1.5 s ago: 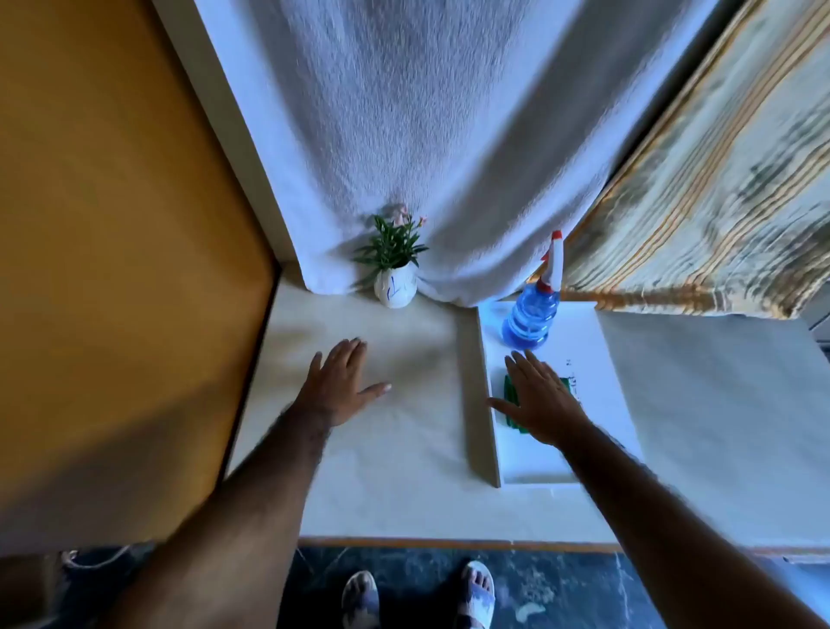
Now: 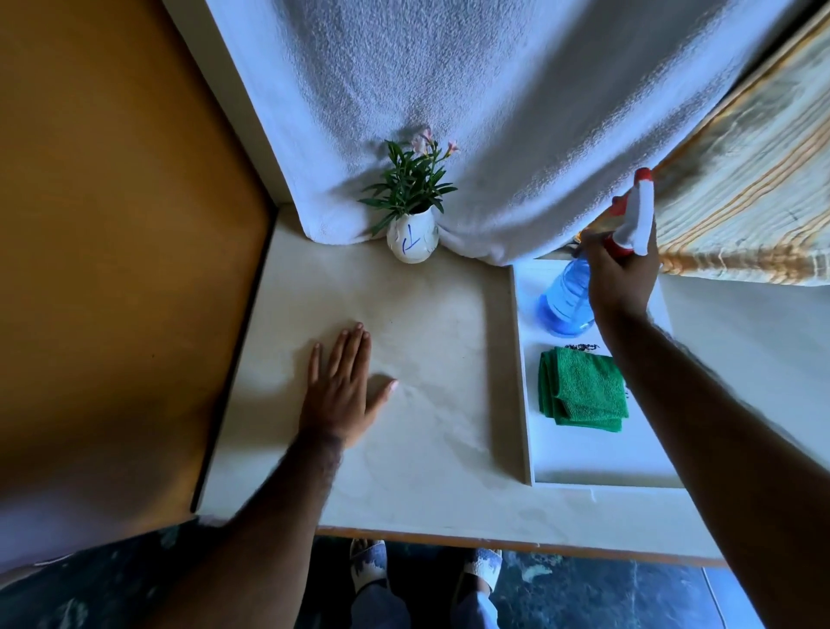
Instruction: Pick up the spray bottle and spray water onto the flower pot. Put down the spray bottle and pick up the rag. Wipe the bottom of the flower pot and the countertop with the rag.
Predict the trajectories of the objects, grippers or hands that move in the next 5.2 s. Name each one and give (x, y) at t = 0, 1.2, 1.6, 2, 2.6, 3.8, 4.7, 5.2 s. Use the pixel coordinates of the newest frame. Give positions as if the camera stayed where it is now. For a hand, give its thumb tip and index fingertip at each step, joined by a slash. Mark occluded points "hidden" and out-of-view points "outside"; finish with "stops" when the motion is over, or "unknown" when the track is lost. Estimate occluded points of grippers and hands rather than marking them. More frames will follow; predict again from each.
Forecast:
blue spray bottle: (581, 283) (458, 338) (470, 323) (564, 245) (577, 278) (588, 272) stops
folded green rag: (584, 388) (584, 388) (584, 388) (584, 388) (584, 388) (485, 338) (390, 273) (381, 247)
right hand: (592, 237)/(609, 218) (407, 283)/(427, 294) (451, 269)/(446, 263) (576, 206)/(577, 168) (576, 232)/(592, 214) (510, 345)/(488, 318) (424, 280)/(389, 279) (401, 262)/(386, 264)

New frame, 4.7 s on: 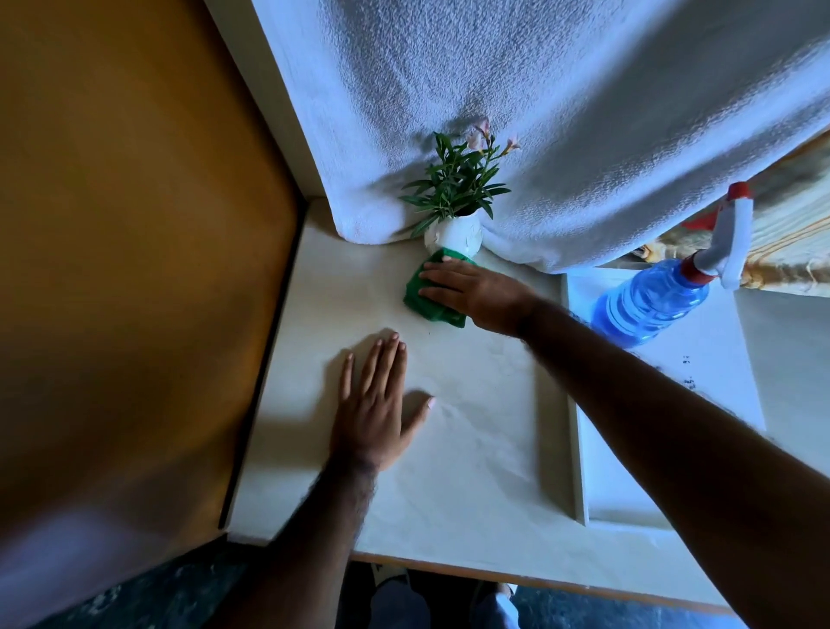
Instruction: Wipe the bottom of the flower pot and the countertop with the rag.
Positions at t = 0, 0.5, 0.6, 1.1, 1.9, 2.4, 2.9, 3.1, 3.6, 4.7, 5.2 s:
folded green rag: (438, 288) (433, 260) (432, 269) (429, 274) (469, 265) (469, 283) (474, 290) (467, 290) (443, 282) (615, 396) (665, 460)
right hand: (468, 289)/(429, 286) (446, 272)/(427, 270) (448, 281)/(426, 281) (432, 287)/(411, 287) (462, 278)/(444, 273) (463, 302)/(446, 291) (480, 301)/(459, 288) (472, 306)/(453, 290) (450, 297)/(426, 292) (631, 397)/(597, 360) (601, 482)/(634, 397)

